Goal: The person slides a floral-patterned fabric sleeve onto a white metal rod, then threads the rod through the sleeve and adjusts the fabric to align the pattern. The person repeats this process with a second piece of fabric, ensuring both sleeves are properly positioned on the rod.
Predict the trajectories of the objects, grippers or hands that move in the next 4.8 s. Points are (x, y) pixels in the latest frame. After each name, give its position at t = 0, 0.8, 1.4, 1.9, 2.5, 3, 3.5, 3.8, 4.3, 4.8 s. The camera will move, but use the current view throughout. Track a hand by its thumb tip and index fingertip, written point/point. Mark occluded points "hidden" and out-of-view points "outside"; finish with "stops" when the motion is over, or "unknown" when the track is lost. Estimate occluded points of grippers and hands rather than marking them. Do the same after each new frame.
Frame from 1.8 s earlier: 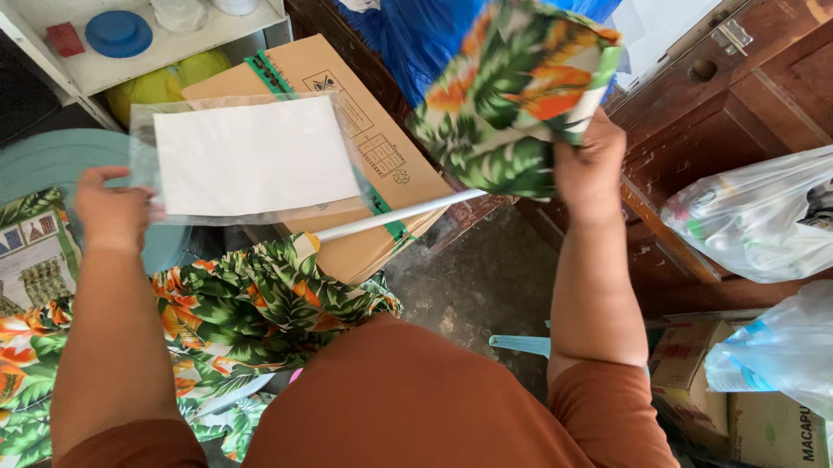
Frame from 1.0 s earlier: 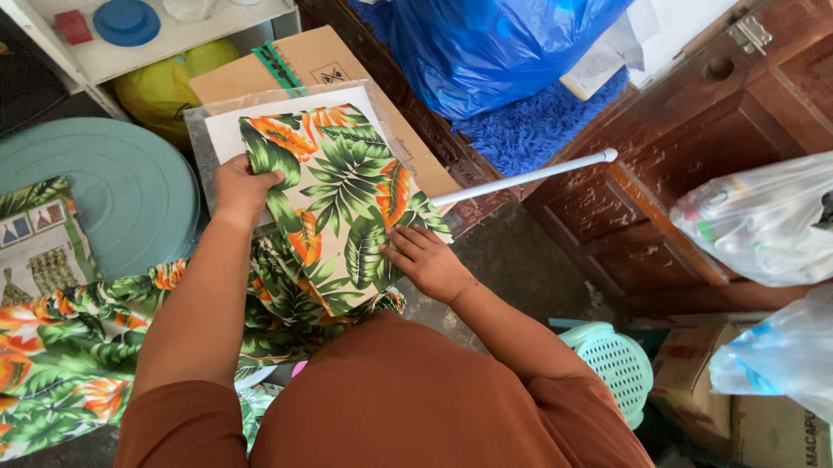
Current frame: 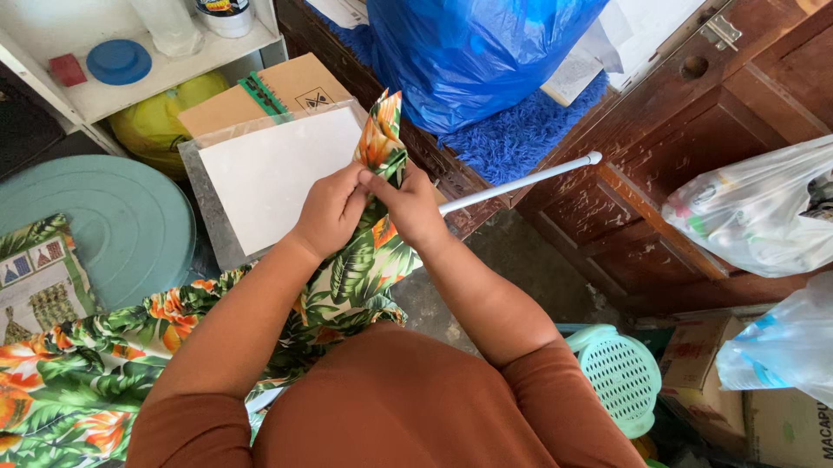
floral fabric curtain panel: (371, 221) (356, 213) (348, 202) (337, 202) (340, 184) (342, 194) (343, 205) (339, 211) (335, 204) (338, 202)
small white sticker label: hidden hidden hidden (379, 217) (379, 217) (379, 217) (379, 217) (379, 217) (379, 217) (364, 231)
left hand: (366, 185)/(366, 181) (328, 126)/(325, 135) (287, 147)/(287, 145) (391, 269)/(376, 257) (374, 257)/(374, 201) (389, 274)/(370, 249) (390, 290)/(387, 303) (383, 288)/(381, 300) (353, 250)/(345, 233) (361, 249)/(346, 229)
right hand: (368, 177)/(366, 168) (389, 177)/(381, 179) (426, 238)/(416, 207) (389, 236)/(389, 230) (383, 232)/(385, 213) (385, 239)/(382, 226) (394, 243)/(381, 229) (397, 257)/(378, 245) (389, 269)/(375, 252) (371, 251)/(364, 240)

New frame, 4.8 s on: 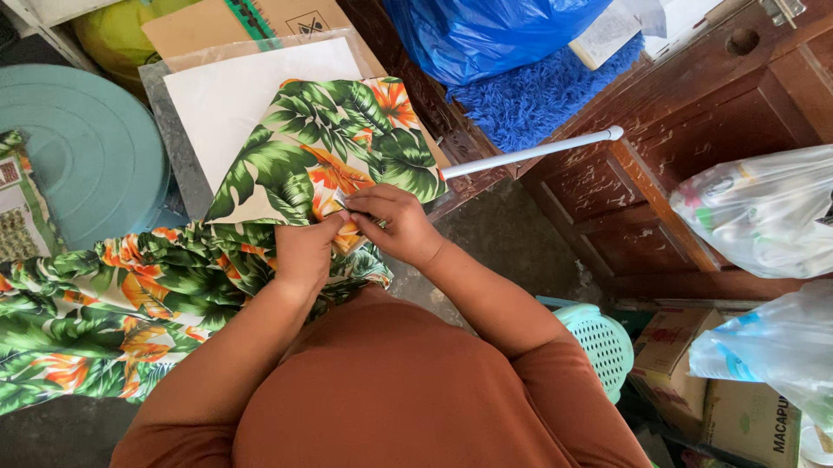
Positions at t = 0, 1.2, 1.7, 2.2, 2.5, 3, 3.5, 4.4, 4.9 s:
small white sticker label: (341, 199) hidden hidden (345, 192) (348, 189) hidden hidden (360, 175) (427, 134)
left hand: (345, 214)/(330, 190) (346, 214)/(337, 203) (344, 210)/(334, 198) (342, 207)/(331, 195) (339, 206)/(330, 193) (343, 202)/(333, 187) (343, 202)/(333, 189) (338, 198)/(324, 180) (323, 196)/(302, 172)
right hand: (356, 217)/(349, 204) (354, 214)/(351, 201) (352, 206)/(354, 197) (352, 196)/(355, 196) (354, 188)/(353, 188) (351, 194)/(348, 183) (352, 194)/(350, 189) (364, 164)/(363, 169) (435, 123)/(431, 129)

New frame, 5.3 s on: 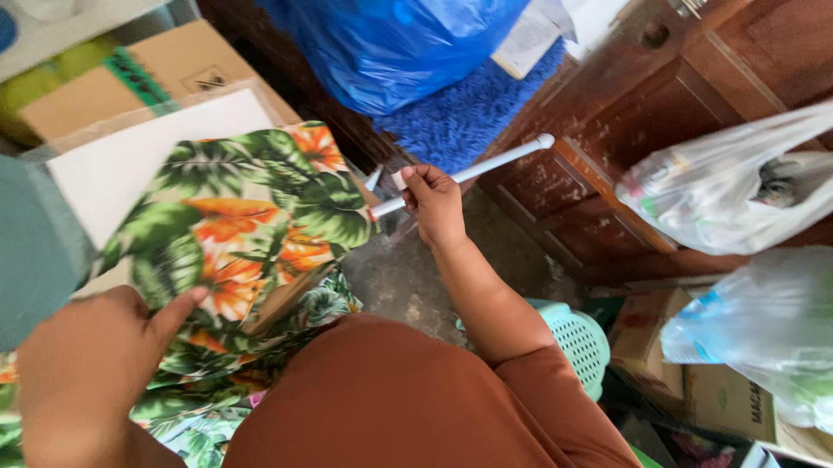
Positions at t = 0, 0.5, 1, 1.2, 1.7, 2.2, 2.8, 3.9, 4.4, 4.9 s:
floral fabric curtain panel: (234, 227) (226, 218) (233, 217) (236, 213) (219, 211) (211, 217) (258, 197) (275, 422) (410, 393) (514, 428)
small white sticker label: (400, 179) (392, 243) (393, 208) (381, 216) (347, 243) (348, 239) (357, 239) stops
left hand: (205, 293)/(148, 324) (389, 247)/(393, 227) (318, 246)/(314, 227) (331, 257)/(326, 225) (294, 208)/(286, 211) (279, 198)/(281, 207) (244, 230)/(192, 197) (246, 364)/(257, 347) (381, 422)/(376, 398) (472, 323)/(479, 295)
right hand: (406, 168)/(405, 174) (400, 231)/(400, 232) (399, 208)/(402, 207) (388, 216)/(392, 214) (355, 243)/(354, 236) (347, 269)/(349, 247) (338, 199)/(337, 181) (465, 323)/(489, 287) (453, 325)/(446, 314) (492, 356)/(484, 348)

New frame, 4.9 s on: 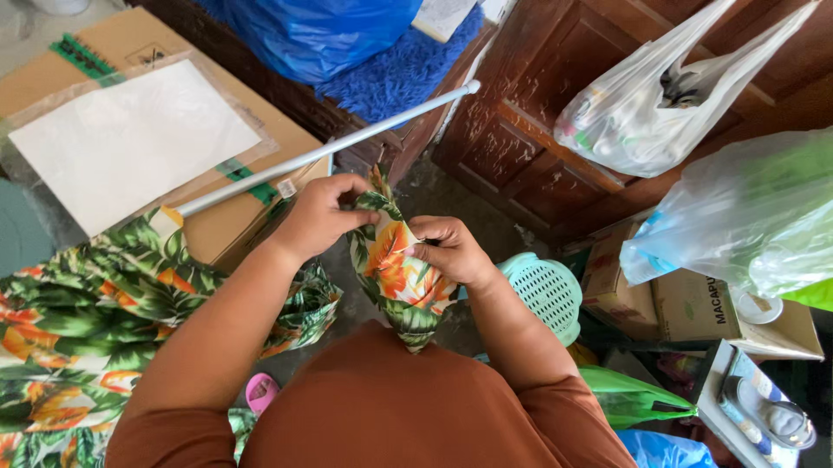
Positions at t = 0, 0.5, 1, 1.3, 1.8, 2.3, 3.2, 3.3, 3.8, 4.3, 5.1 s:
floral fabric curtain panel: (401, 266) (388, 233) (384, 252) (445, 232) (537, 152) (528, 109) (533, 125) (529, 123) (521, 119) (524, 113) (513, 124)
left hand: (378, 216)/(381, 192) (311, 182)/(303, 173) (332, 249)/(310, 241) (381, 243)/(362, 231) (389, 168)/(388, 157) (416, 100)/(412, 92) (518, 85)/(515, 79) (515, 83)/(517, 74) (513, 77)/(511, 74) (513, 71)/(509, 69) (497, 82)/(495, 79)
right hand: (408, 251)/(401, 246) (457, 227)/(473, 175) (461, 222)/(455, 209) (556, 164)/(557, 162) (687, 79)/(695, 63) (684, 67)/(694, 48) (525, 94)/(527, 90) (526, 90)/(528, 87) (521, 78)/(521, 70) (521, 73)/(522, 67) (504, 86)/(508, 80)

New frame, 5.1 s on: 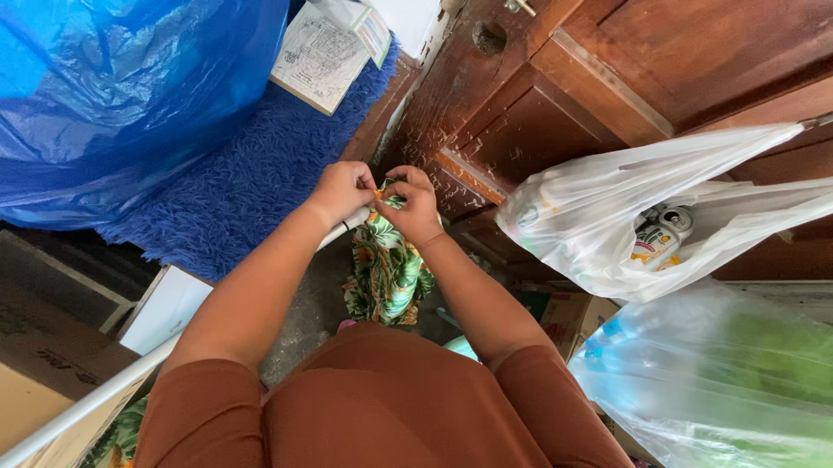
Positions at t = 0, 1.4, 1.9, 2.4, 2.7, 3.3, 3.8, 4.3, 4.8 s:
floral fabric curtain panel: (388, 266) (386, 274) (381, 281) (386, 277) (385, 269) (387, 273) (375, 265) (325, 282) (251, 330)
white metal curtain rod: (130, 373) (130, 373) (130, 373) (130, 373) (130, 373) (215, 306) (76, 375) outside outside
left hand: (372, 196)/(369, 191) (354, 204)/(355, 201) (355, 200)/(355, 196) (351, 201)/(345, 202) (350, 202)/(344, 208) (228, 310)/(211, 306) (208, 305)/(188, 307) (133, 365)/(107, 330) outside
right hand: (379, 206)/(386, 199) (372, 223)/(376, 221) (369, 222)/(373, 220) (362, 224)/(365, 218) (367, 225)/(356, 202) (356, 219)/(344, 208) (283, 254)/(273, 246) (199, 306)/(182, 299) (109, 350)/(88, 344)

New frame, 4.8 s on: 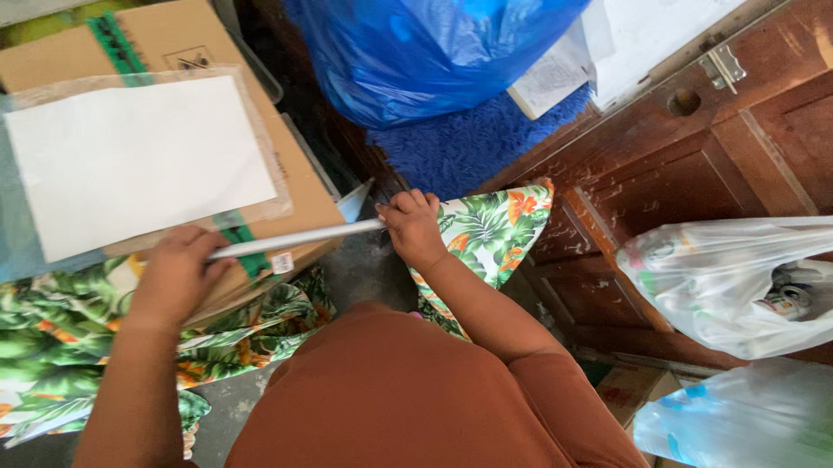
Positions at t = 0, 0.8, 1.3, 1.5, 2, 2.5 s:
floral fabric curtain panel: (484, 237) (423, 259) (415, 267) (415, 269) (451, 269) (463, 253)
white metal curtain rod: (260, 246) (187, 271) (208, 279) (220, 281) (217, 282) (212, 280)
left hand: (230, 262)/(223, 248) (225, 270)/(219, 255) (224, 277)/(215, 260) (224, 279)/(214, 260) (210, 279)/(202, 259) (203, 275)/(199, 255)
right hand: (382, 219)/(375, 209) (253, 273)/(238, 257) (471, 193)/(481, 193) (477, 208)/(490, 218) (382, 231)/(416, 237) (314, 262)/(341, 226)

